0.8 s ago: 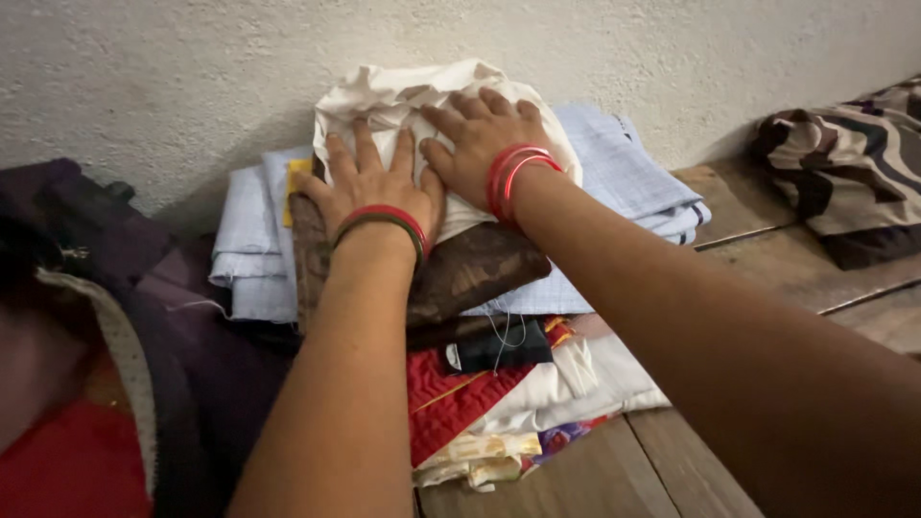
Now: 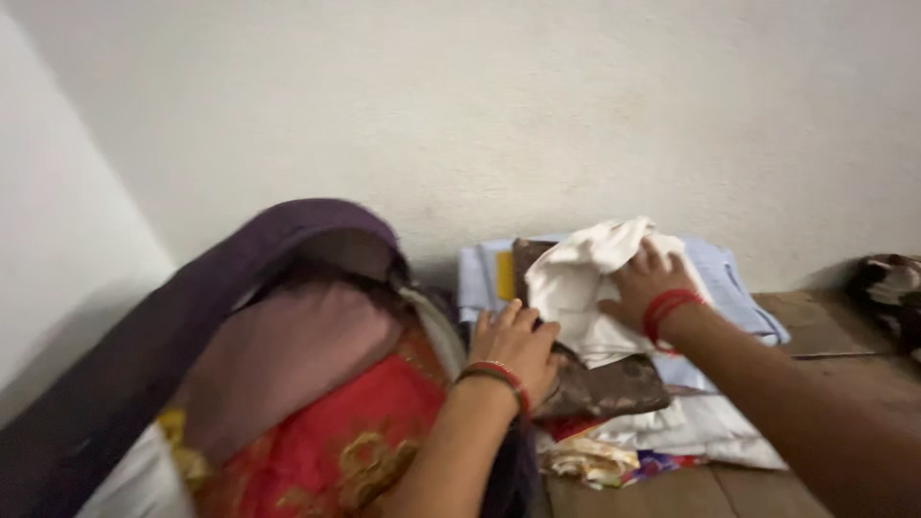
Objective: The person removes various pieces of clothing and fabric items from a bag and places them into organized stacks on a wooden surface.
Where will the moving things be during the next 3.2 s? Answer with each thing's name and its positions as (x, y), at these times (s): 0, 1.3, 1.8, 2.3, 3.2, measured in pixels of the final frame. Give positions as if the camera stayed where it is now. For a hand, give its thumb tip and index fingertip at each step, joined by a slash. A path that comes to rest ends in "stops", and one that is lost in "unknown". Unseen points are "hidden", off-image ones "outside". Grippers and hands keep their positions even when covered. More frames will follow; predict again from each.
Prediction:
dusty pink cloth: (285, 360) (320, 311) (331, 376) (309, 388) (512, 201)
left hand: (558, 359)/(551, 328) (298, 398)/(239, 349) (273, 485)/(279, 431) (157, 473)/(189, 419) (481, 178)/(505, 165)
right hand: (599, 308)/(608, 263) (312, 365)/(298, 336) (366, 458)/(362, 434) (348, 423)/(356, 387) (758, 218)/(737, 182)

